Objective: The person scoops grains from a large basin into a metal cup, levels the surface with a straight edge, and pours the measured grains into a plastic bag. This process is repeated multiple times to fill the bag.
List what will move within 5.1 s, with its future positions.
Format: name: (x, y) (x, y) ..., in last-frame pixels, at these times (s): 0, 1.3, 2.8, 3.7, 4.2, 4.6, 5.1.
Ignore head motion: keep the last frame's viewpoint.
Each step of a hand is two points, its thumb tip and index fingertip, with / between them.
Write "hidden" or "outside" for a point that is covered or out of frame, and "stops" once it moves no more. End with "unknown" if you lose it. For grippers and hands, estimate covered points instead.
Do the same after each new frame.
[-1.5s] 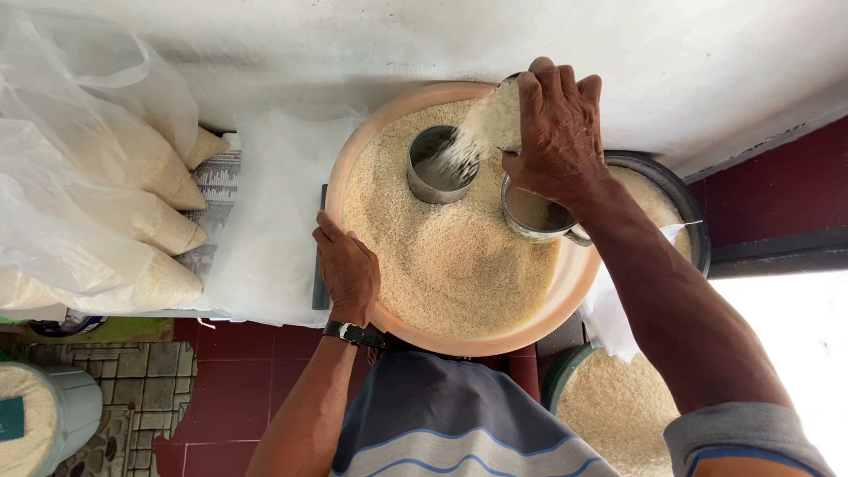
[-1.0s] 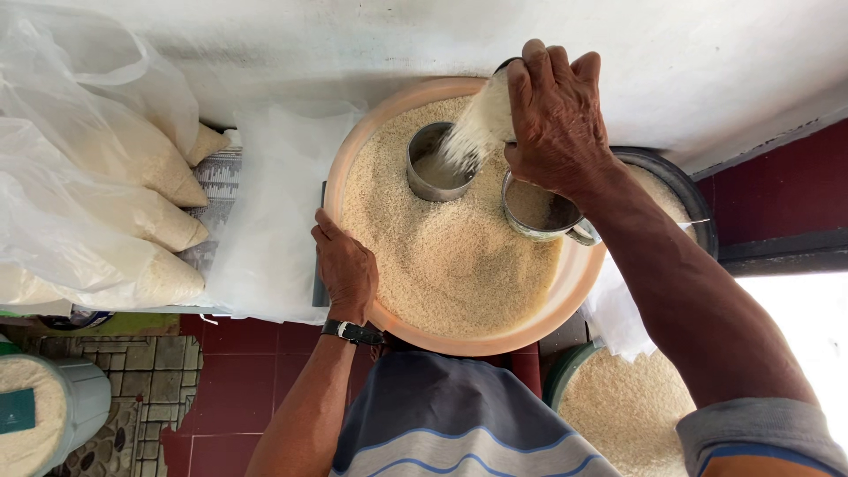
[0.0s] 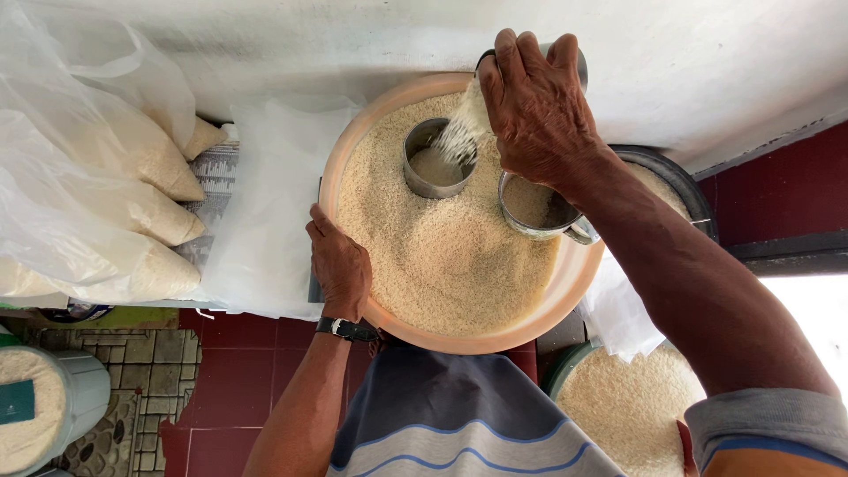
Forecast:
small metal measuring cup: (533, 80) (537, 69) (536, 62) (539, 61) (555, 80) (375, 209) (386, 208)
left hand: (338, 236)/(312, 206) (336, 235)/(311, 207) (335, 233)/(312, 206) (338, 234)/(311, 206) (336, 226)/(312, 206) (320, 227)/(315, 214) (430, 282)/(397, 251)
right hand: (509, 111)/(494, 64) (513, 123)/(483, 61) (483, 94)/(467, 65) (462, 94)/(458, 68) (515, 138)/(485, 73) (383, 246)/(375, 185) (565, 236)/(576, 234)

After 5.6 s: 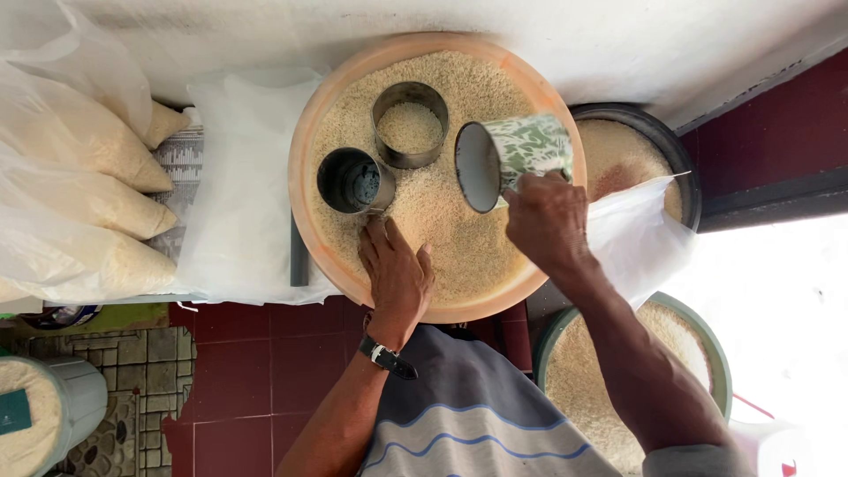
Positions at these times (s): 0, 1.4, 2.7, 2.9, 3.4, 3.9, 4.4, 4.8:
small metal measuring cup: (355, 182) (355, 182) (410, 207) (411, 206) (405, 210) stops
green and white enamel mug: (514, 160) (501, 195) (516, 189) (512, 183) (493, 166) (490, 151) stops
left hand: (426, 246)/(386, 218) (326, 169)/(302, 152) (390, 211)/(378, 184) (387, 193)/(377, 179) (345, 216)/(347, 200) (362, 219)/(360, 203) (371, 223)/(382, 187) (372, 223)/(380, 186)
right hand: (511, 196)/(519, 206) (531, 221)/(543, 245) (530, 219)/(547, 242) (528, 215)/(543, 235) (497, 202)/(519, 215) (481, 194)/(520, 220) (483, 197)/(523, 224) (477, 193)/(523, 226)

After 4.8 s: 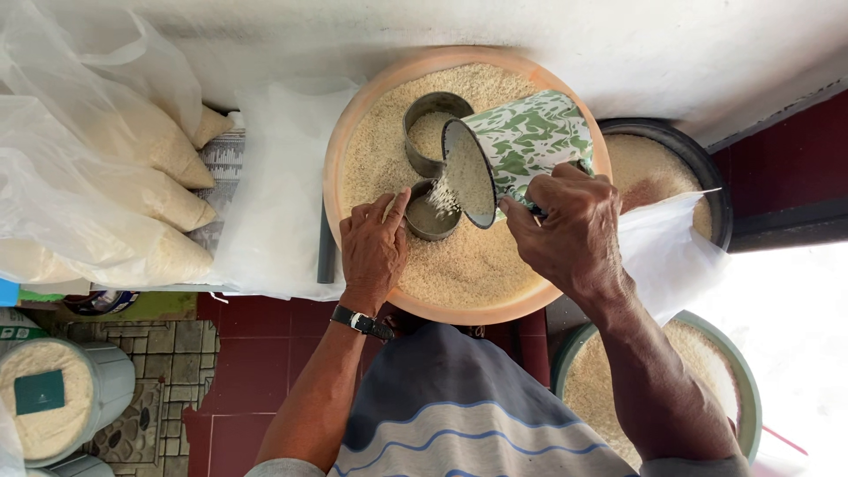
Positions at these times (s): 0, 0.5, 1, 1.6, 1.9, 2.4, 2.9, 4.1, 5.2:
green and white enamel mug: (517, 154) (512, 150) (518, 142) (506, 137) (510, 138) (498, 140) (505, 141) (542, 158) (541, 133)
gray leveling pipe: (326, 238) (326, 238) (326, 238) (326, 238) (326, 238) (326, 238) (326, 238) (326, 238) (313, 227)
left hand: (399, 223)/(409, 188) (391, 220)/(395, 192) (388, 219)/(391, 198) (390, 223)/(392, 205) (391, 222)/(393, 205) (390, 223)/(393, 207) (390, 223)/(394, 207) (396, 224)/(397, 209) (330, 265)/(320, 265)
right hand: (505, 194)/(548, 226) (503, 195)/(548, 231) (507, 191)/(549, 229) (497, 191)/(542, 228) (501, 193)/(539, 232) (491, 201)/(522, 233) (492, 201)/(522, 234) (580, 181)/(593, 206) (557, 183)/(591, 158)

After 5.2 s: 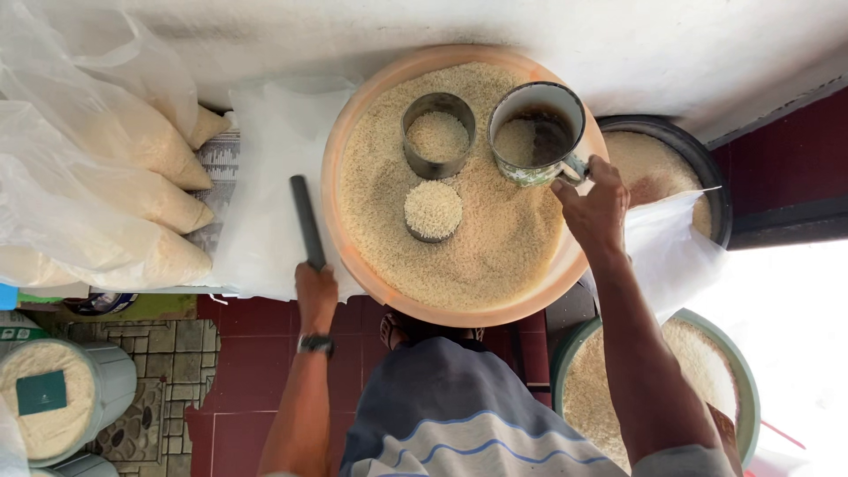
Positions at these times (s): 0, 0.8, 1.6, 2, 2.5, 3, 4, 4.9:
small metal measuring cup: (432, 212) (432, 212) (432, 212) (432, 212) (432, 212) (432, 212) (503, 171) (496, 115)
gray leveling pipe: (309, 228) (458, 273) (436, 225) (430, 177) (420, 220) (275, 220) (310, 220) (310, 220)
left hand: (326, 266)/(316, 265) (407, 309)/(409, 278) (382, 217)/(377, 201) (377, 167)/(369, 153) (415, 240)/(417, 205) (291, 239)/(278, 233) (333, 184)/(320, 176) (336, 186)/(323, 179)
right hand: (553, 184)/(587, 159) (523, 256)/(522, 231) (502, 231)/(507, 220) (490, 184)/(497, 170) (483, 221)/(496, 195) (410, 253)/(450, 185) (470, 186)/(533, 130) (475, 147)/(503, 85)

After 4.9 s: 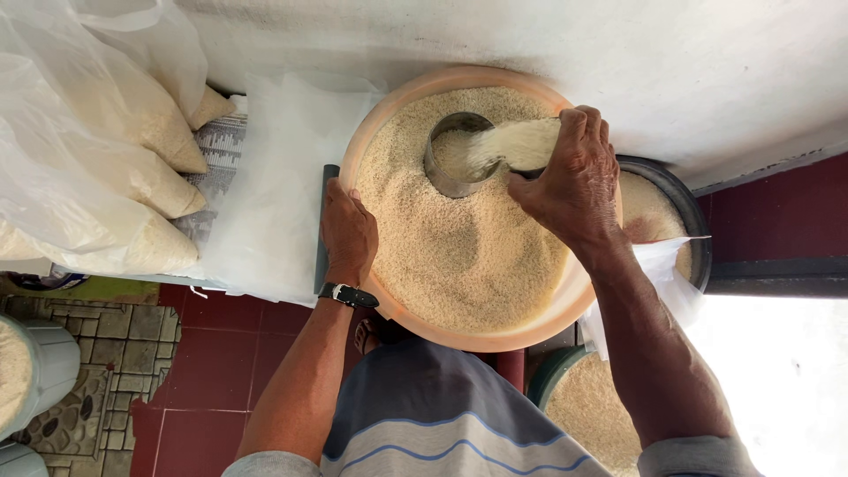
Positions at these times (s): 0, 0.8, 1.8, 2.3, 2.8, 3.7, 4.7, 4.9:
small metal measuring cup: (533, 147) (532, 135) (557, 124) (557, 115) (552, 106) (562, 89) (558, 83) (558, 82)
right hand: (513, 178)/(554, 123) (526, 166)/(538, 112) (535, 147)/(527, 102) (529, 132)/(516, 99) (526, 127)/(502, 100) (527, 116)/(506, 85) (513, 111)/(490, 86) (517, 112)/(491, 87)

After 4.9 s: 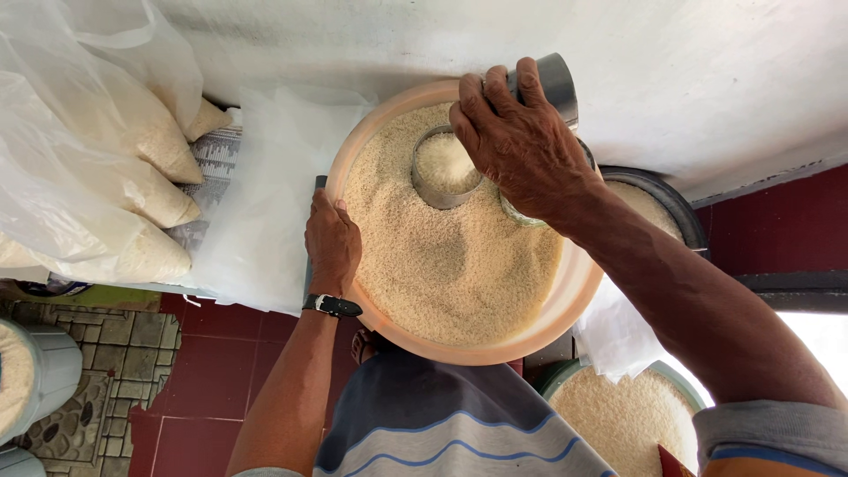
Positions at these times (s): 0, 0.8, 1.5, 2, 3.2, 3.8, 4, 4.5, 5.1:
small metal measuring cup: (538, 95) (541, 89) (550, 89) (528, 275) (527, 263) stops
empty translucent plastic bag: (269, 200) (269, 200) (269, 200) (269, 200) (269, 200) (269, 200) (269, 200) (274, 195) (240, 42)
left hand: (337, 204)/(326, 192) (337, 203)/(326, 193) (337, 204)/(326, 194) (312, 227)/(313, 221) (341, 269)/(338, 268) (256, 131)/(235, 94) (257, 120)/(239, 84) (225, 90)/(234, 93) outside
right hand: (495, 125)/(468, 101) (494, 118)/(471, 95) (508, 128)/(478, 88) (504, 300)/(547, 251) (526, 299)/(546, 285) (514, 289)/(536, 285) (516, 285)/(539, 279) stops

